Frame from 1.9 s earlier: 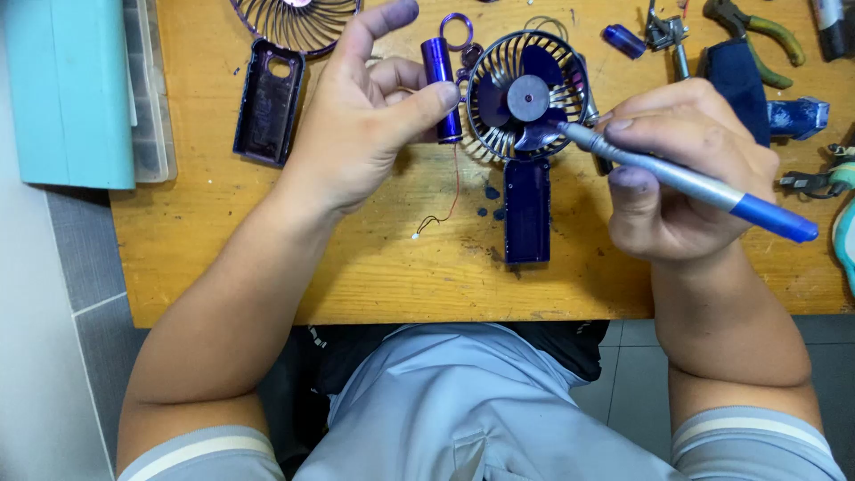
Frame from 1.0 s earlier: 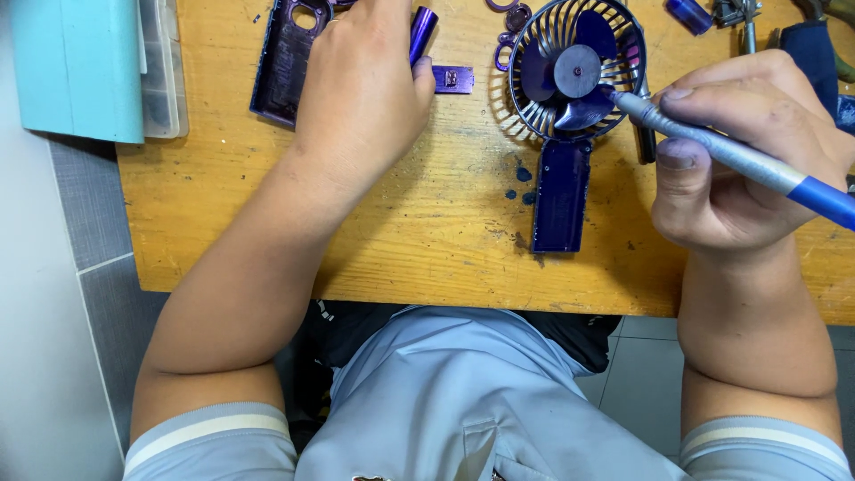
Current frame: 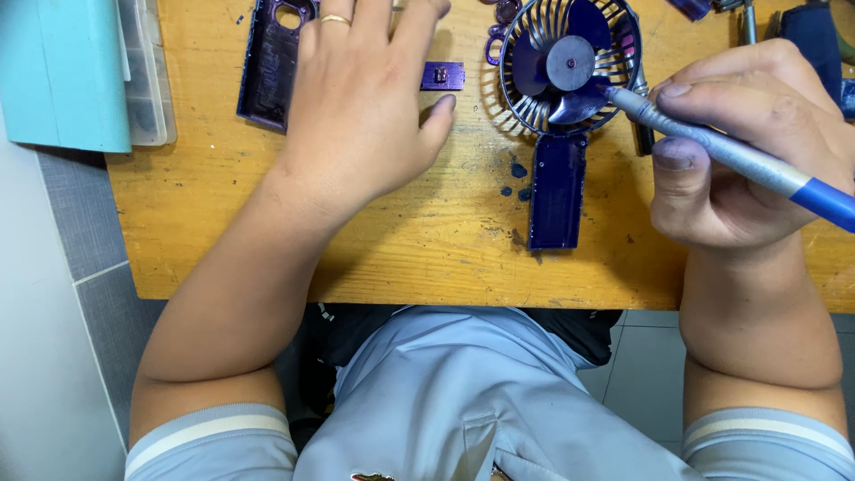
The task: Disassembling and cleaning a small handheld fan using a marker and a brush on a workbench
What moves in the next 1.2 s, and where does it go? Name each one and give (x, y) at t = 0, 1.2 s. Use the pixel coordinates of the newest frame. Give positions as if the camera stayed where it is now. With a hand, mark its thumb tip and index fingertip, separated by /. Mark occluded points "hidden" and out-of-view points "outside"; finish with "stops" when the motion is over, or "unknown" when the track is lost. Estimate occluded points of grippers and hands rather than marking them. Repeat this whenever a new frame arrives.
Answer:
silver and blue marker pen: (739, 156) (670, 137)
small purple circuit board: (440, 76) (554, 143)
left hand: (441, 100)/(436, 11) (547, 171)/(552, 121)
right hand: (668, 138)/(664, 97) (571, 177)/(619, 132)

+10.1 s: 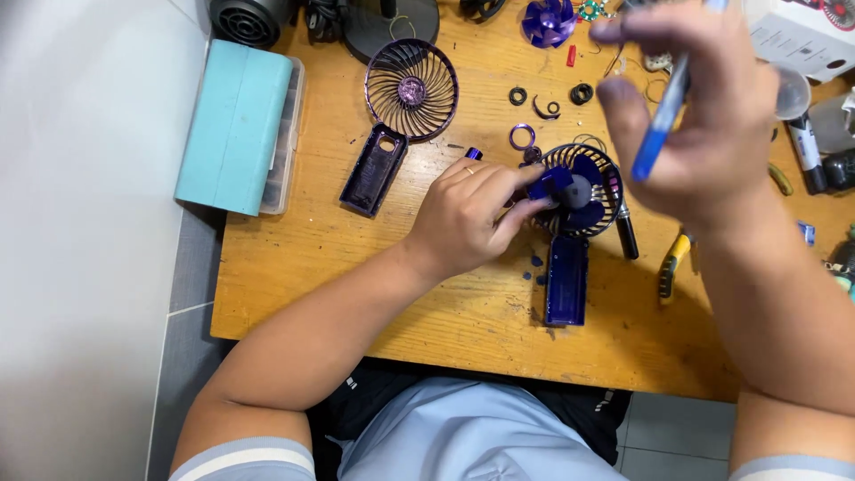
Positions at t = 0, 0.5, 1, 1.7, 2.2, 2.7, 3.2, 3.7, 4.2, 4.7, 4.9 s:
silver and blue marker pen: (677, 83) (646, 213) (670, 219) (664, 227) (663, 219) (644, 212) (649, 216) (658, 214) (704, 279) (694, 275) (693, 274)
small purple circuit board: (549, 183) (563, 210) (571, 213) (568, 224) (558, 221) (567, 220) (569, 226) stops
left hand: (544, 205)/(537, 176) (552, 223)/(559, 193) (549, 229)/(561, 190) (545, 235)/(564, 208) (559, 245)/(568, 191) (558, 244)/(549, 179) (558, 262)/(542, 188) (556, 253)/(549, 194) (558, 250)/(553, 202) (555, 248)/(556, 209) (558, 247)/(559, 212)
right hand: (613, 106)/(623, 69) (571, 224)/(598, 209) (578, 229)/(625, 213) (577, 240)/(621, 227) (590, 241)/(623, 210) (575, 249)/(600, 209) (584, 256)/(607, 222) (607, 241)/(620, 211) (663, 266)/(653, 242) (642, 262)/(637, 241) (646, 261)/(643, 238)

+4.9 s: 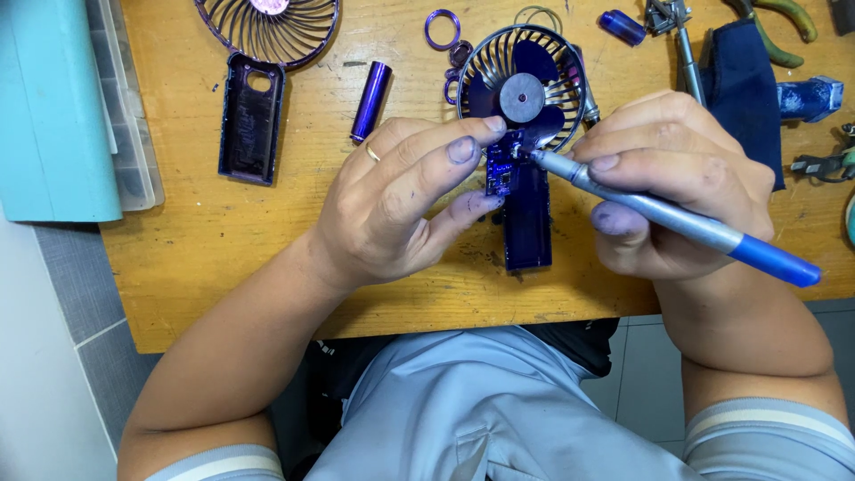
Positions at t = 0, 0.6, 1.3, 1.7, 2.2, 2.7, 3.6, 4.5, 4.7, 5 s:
silver and blue marker pen: (671, 216) (670, 215) (680, 212) (695, 209) (683, 218) (679, 221) (663, 223) (642, 239) stops
left hand: (494, 192)/(468, 158) (492, 192)/(481, 153) (488, 191)/(486, 160) (490, 190)/(483, 162) (492, 191)/(488, 163) (489, 190)/(481, 159) (490, 192)/(484, 150) (492, 197)/(484, 154) stops
right hand: (603, 206)/(599, 168) (607, 211)/(594, 170) (618, 203)/(601, 168) (622, 197)/(611, 168) (609, 206)/(598, 175) (612, 211)/(601, 178) (598, 222)/(586, 182) (580, 228)/(578, 191) stops

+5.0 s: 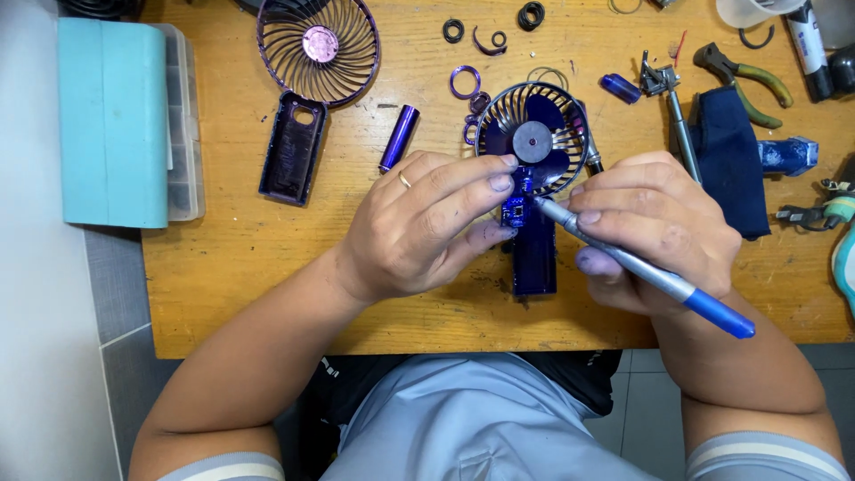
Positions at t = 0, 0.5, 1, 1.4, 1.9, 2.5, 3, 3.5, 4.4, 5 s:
silver and blue marker pen: (640, 265) (635, 266) (639, 264) (648, 258) (651, 252) (637, 252) (630, 257) (623, 258) (623, 254) (624, 247)
left hand: (509, 224)/(502, 186) (510, 223)/(499, 186) (510, 219)/(503, 187) (508, 217)/(507, 192) (508, 230)/(499, 204) (512, 244)/(493, 197) (512, 234)/(499, 197) (508, 231)/(506, 198) (510, 233)/(509, 205) (510, 232)/(516, 207)
right hand: (583, 252)/(582, 221) (579, 255)/(581, 220) (576, 251)/(582, 218) (585, 245)/(585, 217) (593, 238)/(588, 212) (581, 238)/(575, 215) (570, 247)/(567, 217) (565, 246)/(562, 217) (565, 241)/(560, 216) (566, 235)/(559, 216)

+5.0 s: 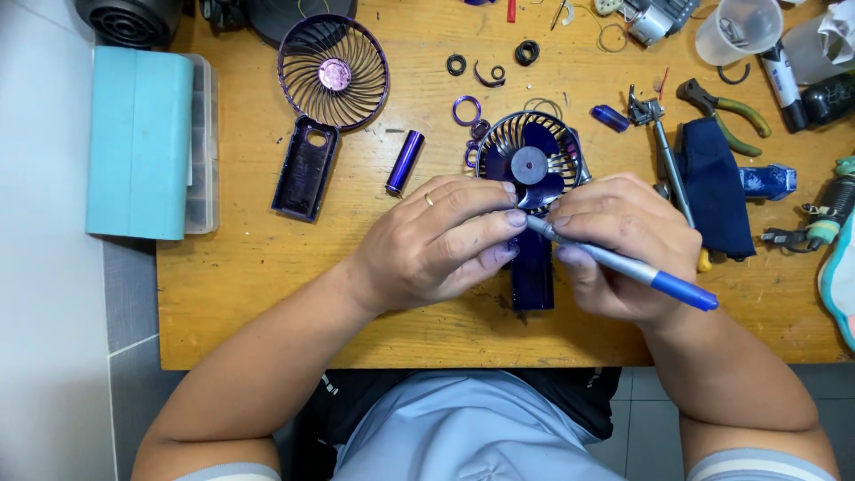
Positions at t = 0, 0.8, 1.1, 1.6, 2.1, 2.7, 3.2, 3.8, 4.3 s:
silver and blue marker pen: (616, 261) (614, 266) (617, 262) (623, 267) (655, 258) (616, 270) (619, 263) (621, 265) (621, 257)
small purple circuit board: (516, 220) (517, 219) (517, 219) (517, 218) (484, 191) (493, 204) (495, 201) stops
left hand: (511, 247)/(517, 222) (510, 250)/(512, 223) (510, 251)/(510, 221) (508, 249)/(513, 222) (469, 212)/(459, 126) (466, 200)/(488, 145) (471, 202)/(486, 143) (479, 207)/(490, 145) (476, 207)/(486, 143)
right hand: (562, 249)/(556, 232) (561, 257)/(553, 231) (570, 253)/(560, 229) (569, 256)/(560, 232) (609, 249)/(604, 221) (569, 260)/(563, 232) (573, 253)/(565, 224) (575, 252)/(564, 226) (575, 242)/(565, 216)

